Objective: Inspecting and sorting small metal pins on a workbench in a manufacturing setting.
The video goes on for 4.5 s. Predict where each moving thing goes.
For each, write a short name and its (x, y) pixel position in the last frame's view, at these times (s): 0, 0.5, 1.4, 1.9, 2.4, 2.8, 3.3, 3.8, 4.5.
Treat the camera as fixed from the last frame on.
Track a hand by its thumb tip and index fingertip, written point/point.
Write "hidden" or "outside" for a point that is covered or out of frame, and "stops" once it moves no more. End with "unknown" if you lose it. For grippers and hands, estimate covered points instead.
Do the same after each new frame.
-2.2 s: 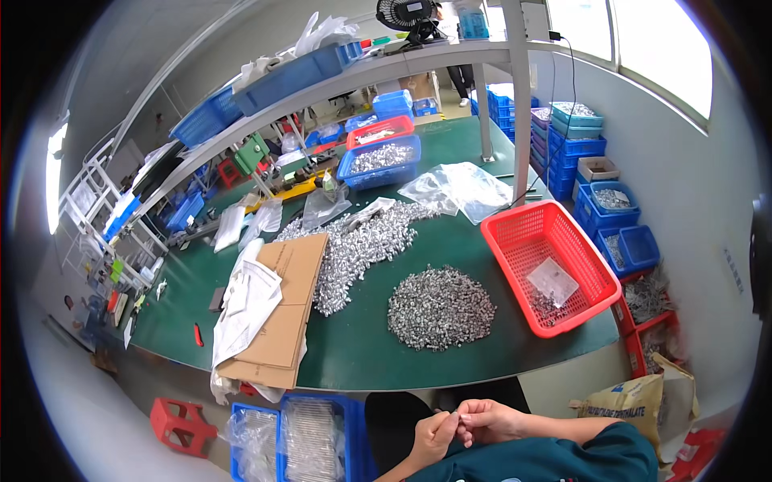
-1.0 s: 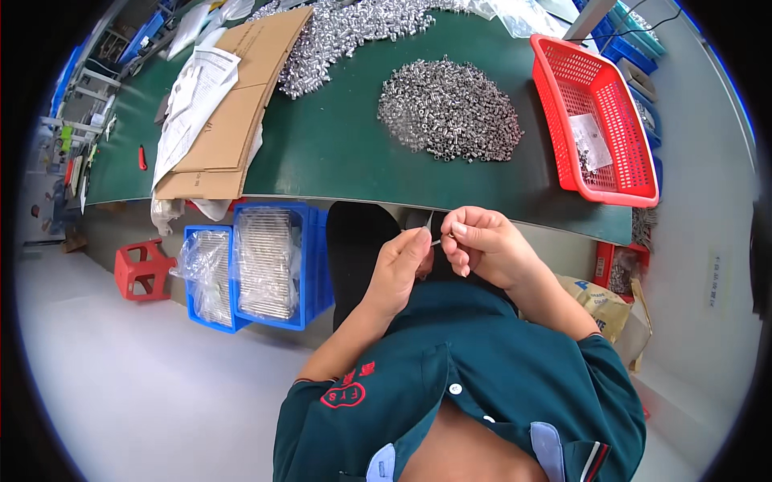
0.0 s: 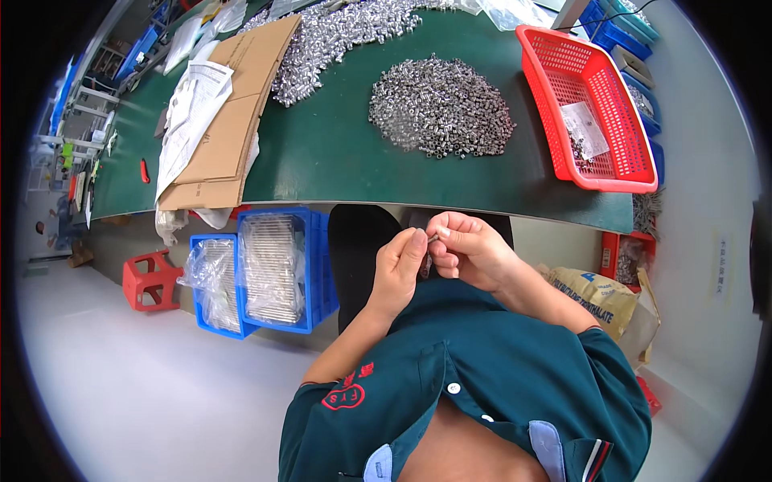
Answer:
thin metal rod: (432, 239) (429, 246) (437, 232) (431, 246) (435, 240) (419, 224) (400, 222) (397, 216) (425, 212)
left hand: (418, 231)/(432, 248) (414, 230)/(424, 253) (430, 230)/(435, 248) (416, 224)/(441, 254) (424, 232)/(437, 256) (406, 219)/(409, 218) (386, 215)/(405, 219) (397, 217)/(410, 214) (423, 222)/(432, 220)
right hand: (442, 228)/(434, 234) (440, 228)/(437, 235) (444, 232)/(443, 237) (443, 236)/(441, 235) (441, 238)/(441, 243) (431, 216)/(427, 220) (444, 222)/(432, 226) (481, 177)/(480, 168) (467, 165)/(469, 160)

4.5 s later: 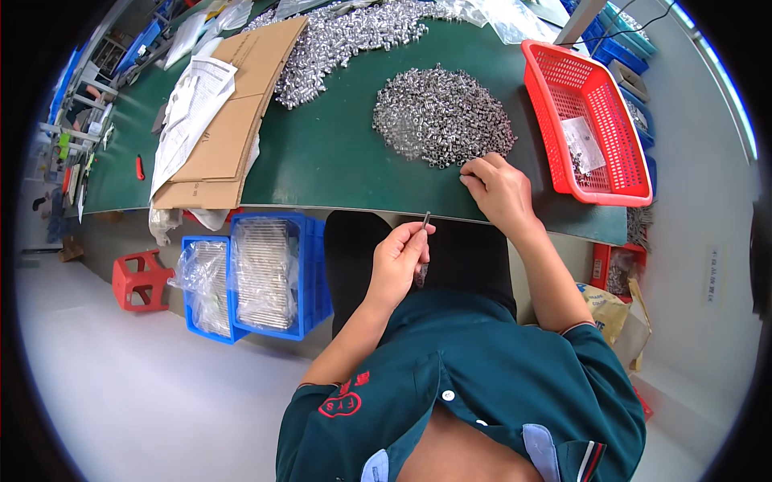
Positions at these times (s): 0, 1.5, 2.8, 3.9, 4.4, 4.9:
thin metal rod: (426, 223) (439, 235) (429, 227) (433, 231) (426, 231) (426, 226)
left hand: (424, 233)/(433, 231) (433, 246)/(439, 245) (424, 240)/(431, 238) (427, 247)/(431, 243) (421, 244)/(428, 242) (420, 240)/(426, 239)
right hand: (469, 178)/(471, 173) (452, 242)/(442, 228) (457, 191)/(458, 185) (460, 210)/(455, 196) (454, 183)/(454, 173) (444, 202)/(441, 199)

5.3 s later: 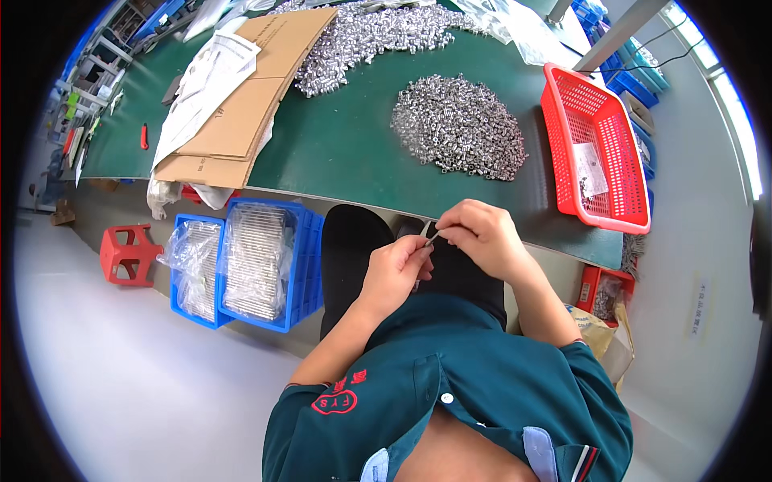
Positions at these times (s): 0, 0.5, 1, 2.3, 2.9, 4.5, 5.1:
right hand: (446, 230)/(444, 223) (457, 195)/(451, 180) (462, 193)/(461, 183) (454, 237)/(451, 231) (465, 210)/(460, 192) (463, 194)/(462, 185) (449, 236)/(450, 227)

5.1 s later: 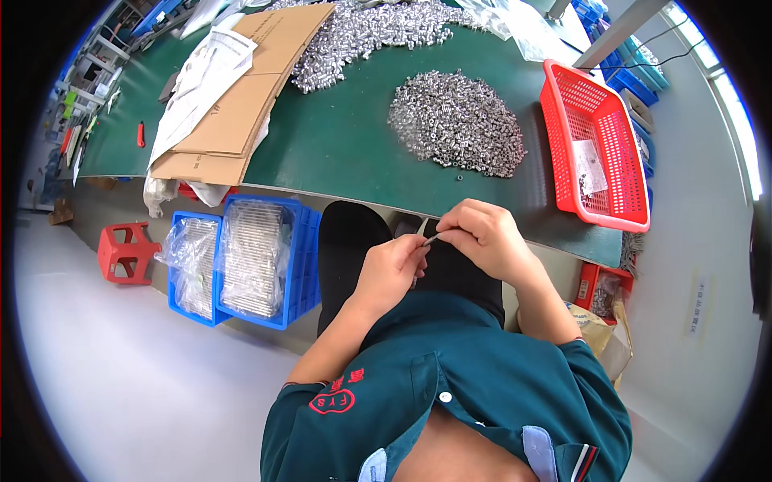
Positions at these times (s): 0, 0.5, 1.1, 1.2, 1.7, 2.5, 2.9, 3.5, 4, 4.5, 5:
small metal ring: (460, 178) (460, 178) (460, 178) (460, 178) (460, 178) (446, 209) (439, 226) hidden hidden hidden hidden
right hand: (448, 233)/(449, 224) (452, 243)/(452, 238) (449, 231)/(442, 231) (451, 232)/(444, 232) (440, 237)/(435, 230) (462, 187)/(462, 178) (445, 224)/(443, 222) (453, 238)/(451, 229) (455, 235)/(451, 233) (459, 219)/(447, 227) (453, 240)/(452, 235)

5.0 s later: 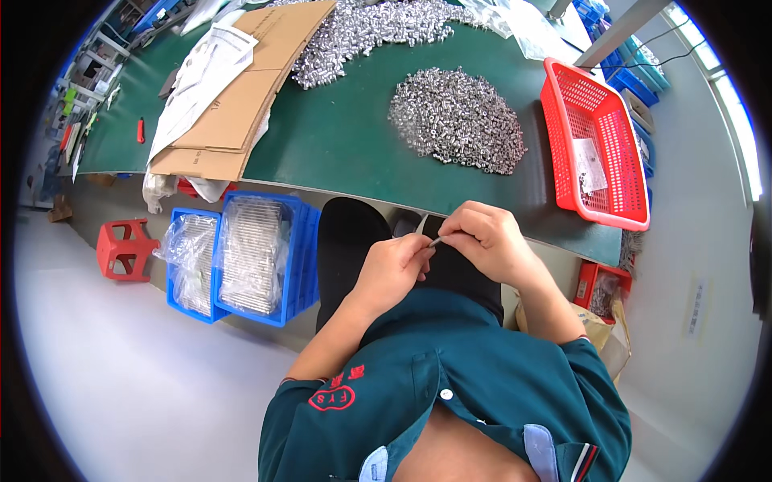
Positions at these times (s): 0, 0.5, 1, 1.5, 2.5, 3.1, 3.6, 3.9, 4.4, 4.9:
right hand: (452, 238)/(451, 233) (451, 244)/(448, 233) (452, 232)/(447, 229) (454, 233)/(450, 235) (474, 224)/(464, 222) (459, 229)/(449, 235) (460, 221)/(452, 224) (458, 231)/(455, 232) (460, 220)/(448, 222) (453, 234)/(451, 227)

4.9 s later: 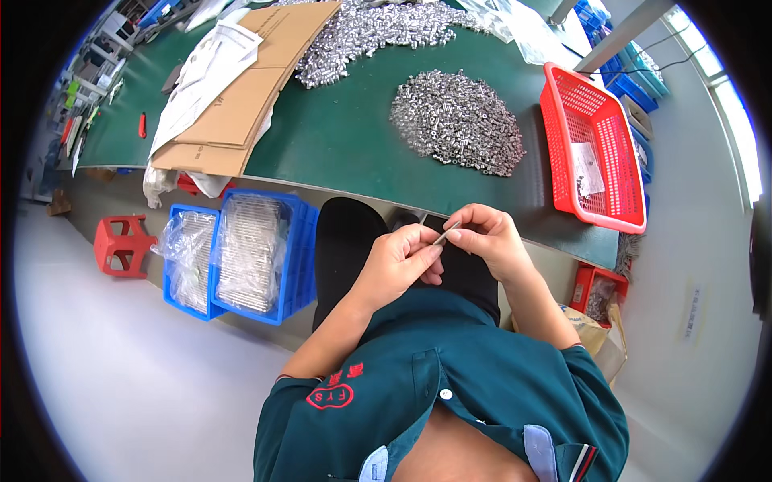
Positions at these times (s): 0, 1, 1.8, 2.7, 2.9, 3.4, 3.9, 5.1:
thin metal rod: (444, 235) (593, 161) (584, 156) (558, 152) (504, 170) (422, 219) (426, 215) (421, 212)
left hand: (436, 247)/(441, 244) (596, 150)/(594, 146) (588, 149)/(580, 145) (539, 141)/(541, 148) (482, 171)/(484, 172) (417, 232)/(420, 230) (420, 229)/(422, 230) (416, 225)/(419, 226)
right hand: (450, 233)/(448, 226) (593, 176)/(592, 166) (583, 173)/(587, 161) (576, 169)/(582, 165) (527, 176)/(532, 168) (473, 176)/(476, 162) (441, 165)/(438, 147) (438, 171)/(438, 166)

